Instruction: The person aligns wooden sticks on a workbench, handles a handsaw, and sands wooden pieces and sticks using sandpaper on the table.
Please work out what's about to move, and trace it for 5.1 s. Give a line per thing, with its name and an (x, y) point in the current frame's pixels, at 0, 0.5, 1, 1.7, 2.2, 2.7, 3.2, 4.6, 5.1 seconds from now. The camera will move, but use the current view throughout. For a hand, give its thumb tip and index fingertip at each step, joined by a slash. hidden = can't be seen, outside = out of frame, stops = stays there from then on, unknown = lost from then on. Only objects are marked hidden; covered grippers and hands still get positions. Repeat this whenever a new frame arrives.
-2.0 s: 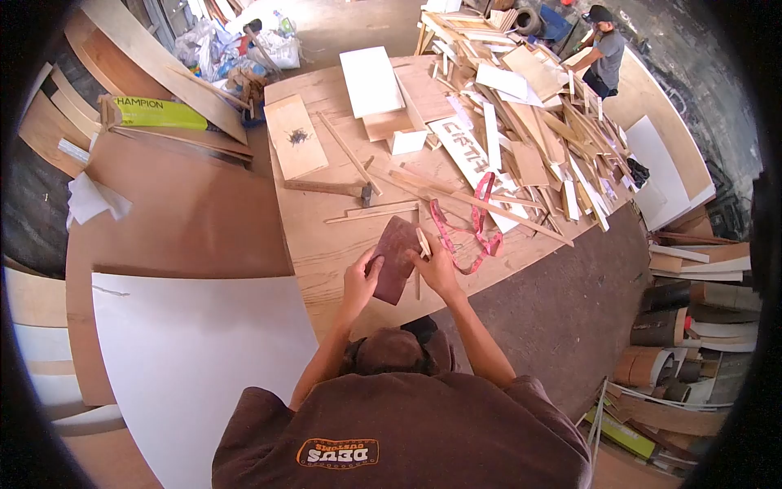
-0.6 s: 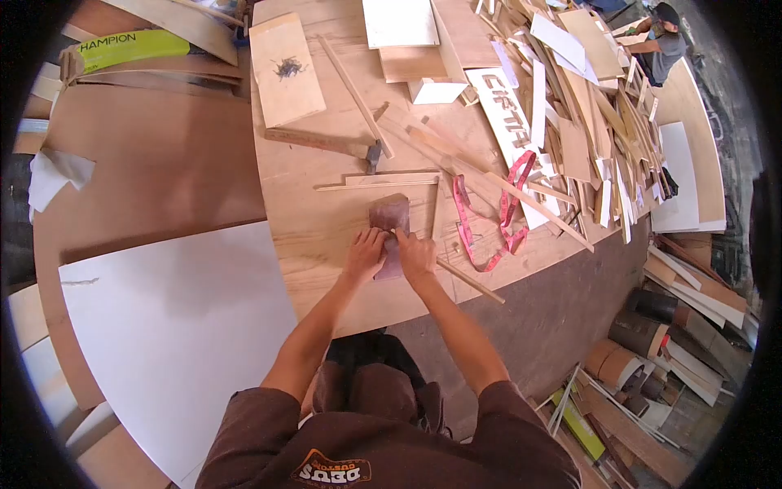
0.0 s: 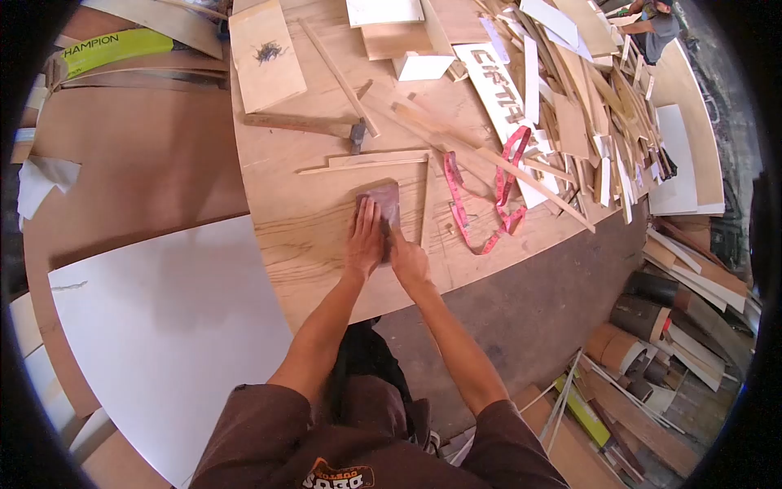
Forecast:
thin wooden stick with angled ends: (428, 286) (414, 317) (411, 309) (418, 291) (411, 316) (406, 285) (411, 305) (411, 284) (413, 308)
right hand: (394, 251)/(394, 226) (396, 249)/(396, 232) (394, 236)/(398, 218) (402, 230)/(396, 219) (398, 252)/(394, 241) (399, 225)/(396, 213) (399, 239)/(395, 227) (397, 220)/(392, 212) (396, 244)/(393, 234)

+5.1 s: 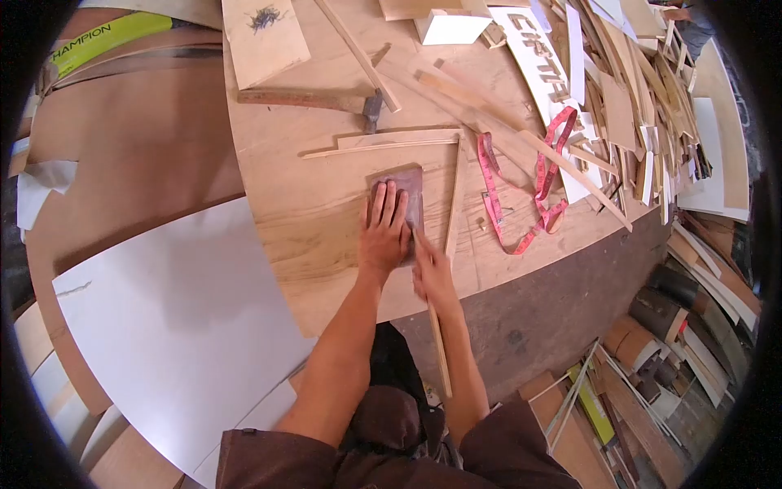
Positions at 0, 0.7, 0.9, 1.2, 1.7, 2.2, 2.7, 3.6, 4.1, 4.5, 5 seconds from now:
thin wooden stick with angled ends: (434, 318) (426, 293) (428, 339) (434, 309) (429, 333) (432, 302) (430, 284) (431, 318) (429, 320) (448, 313) (446, 322)
right hand: (418, 243)/(415, 229) (417, 224)/(415, 210) (417, 274)/(415, 258) (420, 239)/(418, 223) (419, 260)/(417, 243) (420, 230)/(417, 214) (419, 213)/(417, 199) (419, 243)/(418, 231) (421, 254)/(421, 235) (447, 246)/(434, 230) (450, 256)/(428, 247)

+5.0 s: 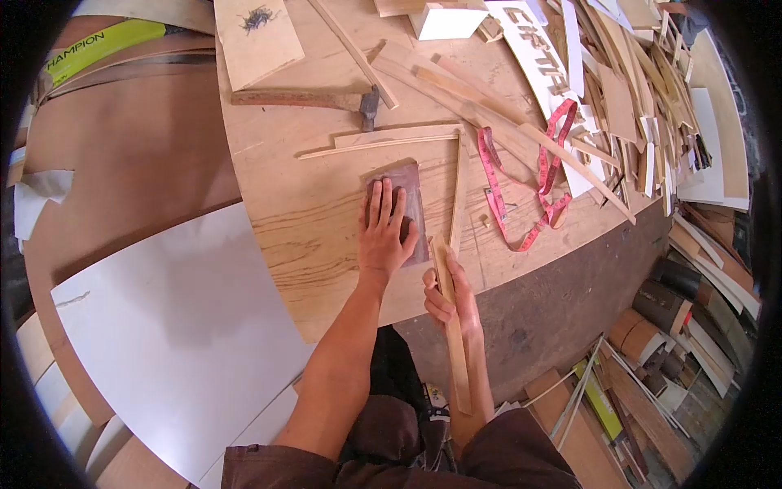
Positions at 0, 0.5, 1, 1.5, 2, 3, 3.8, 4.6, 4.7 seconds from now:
thin wooden stick with angled ends: (452, 323) (465, 271) (483, 241) (487, 210) (490, 225) (491, 231) (485, 280) (493, 238) (485, 259)
left hand: (410, 223)/(402, 189) (402, 222)/(394, 189) (402, 222)/(391, 189) (397, 207)/(391, 174) (391, 203)/(390, 170) (386, 205)/(391, 173) stops
right hand: (455, 255)/(431, 246) (418, 220)/(418, 193) (430, 205)/(418, 186) (426, 186)/(422, 172) (428, 214)/(420, 196) (436, 226)/(427, 209) (432, 259)/(424, 245) (428, 241)/(418, 224) (429, 242)/(418, 221)

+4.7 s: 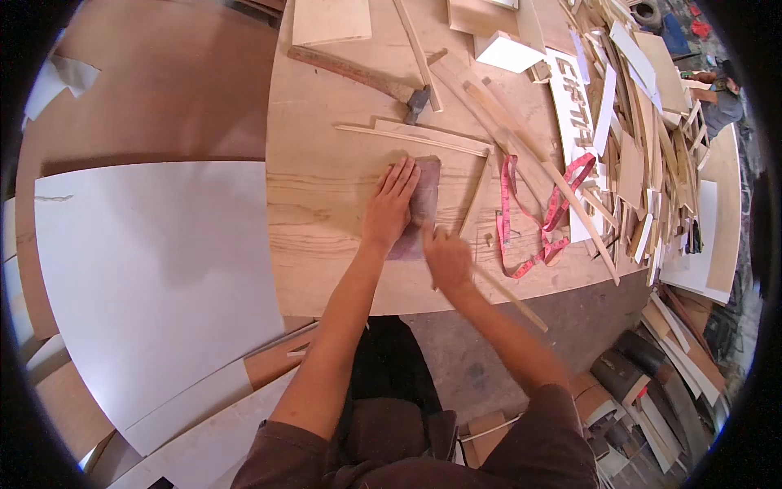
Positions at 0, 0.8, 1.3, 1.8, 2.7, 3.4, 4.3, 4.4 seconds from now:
thin wooden stick with angled ends: (483, 274) (489, 275) (476, 289) (487, 266) (484, 276) (489, 275) (487, 277) (473, 291)
right hand: (434, 244)/(429, 222) (436, 251)/(426, 232) (432, 250)/(428, 229) (441, 235)/(435, 214) (438, 238)/(436, 218) (431, 257)/(420, 238) (431, 248)/(428, 230) (422, 257)/(421, 240)

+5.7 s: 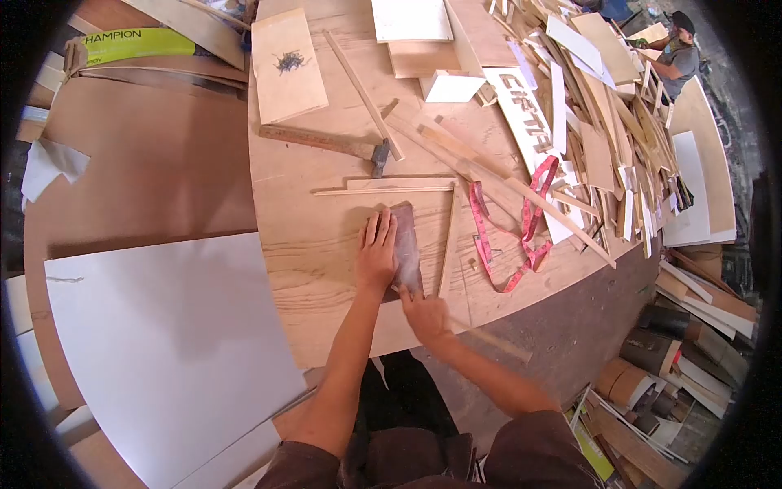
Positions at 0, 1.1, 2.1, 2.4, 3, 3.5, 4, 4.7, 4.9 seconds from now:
reddish-brown sandpaper sheet: (396, 251) (396, 252) outside outside outside outside (384, 325) (452, 276) (466, 268)
thin wooden stick with angled ends: (463, 324) (473, 326) outside outside outside outside (495, 458) (490, 284) (485, 280)
left hand: (388, 244)/(393, 216) (390, 240)/(392, 216) outside outside outside outside (367, 333)/(363, 305) (431, 287)/(422, 264) (443, 288)/(421, 255)
right hand: (412, 301)/(405, 287) (417, 293)/(418, 282) outside outside outside outside (459, 420)/(480, 399) (474, 290)/(478, 278) (468, 287)/(467, 281)

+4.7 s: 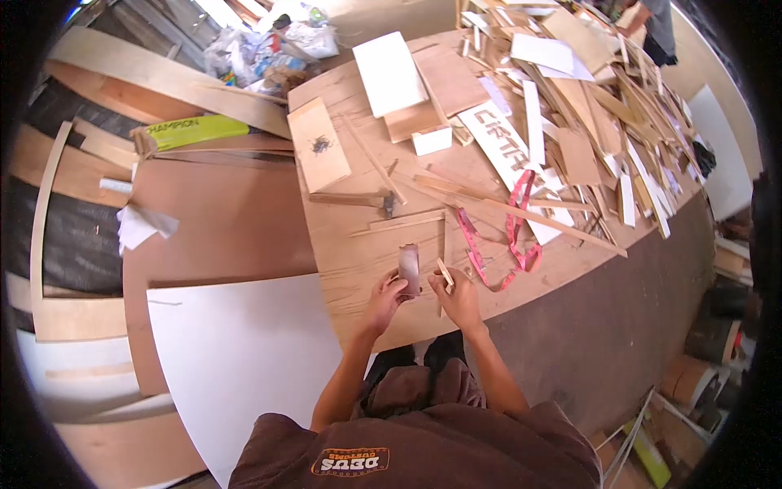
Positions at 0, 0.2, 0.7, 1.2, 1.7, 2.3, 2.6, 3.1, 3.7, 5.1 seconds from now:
reddish-brown sandpaper sheet: (409, 270) (402, 261) (363, 295) (309, 335) (293, 340) (307, 328) (339, 325) (368, 297) stops
thin wooden stick with angled ends: (447, 276) (432, 271) (421, 324) (377, 366) (364, 373) (376, 359) (406, 356) (414, 294) (421, 289) (454, 292)
left hand: (404, 280)/(406, 269) (405, 278)/(397, 262) (383, 304)/(375, 282) (331, 331)/(322, 309) (312, 335)/(306, 312) (317, 327)/(310, 308) (335, 319)/(325, 308) (368, 298)/(347, 281) (401, 306)/(404, 287) (406, 310)/(402, 281)
right hand: (432, 280)/(441, 274) (416, 276)/(423, 273) (387, 304)/(397, 302) (342, 346)/(346, 335) (330, 350)/(337, 341) (351, 326)/(360, 321) (380, 323)/(392, 319) (408, 299)/(416, 296) (410, 285)/(416, 290) (421, 296)/(416, 285)

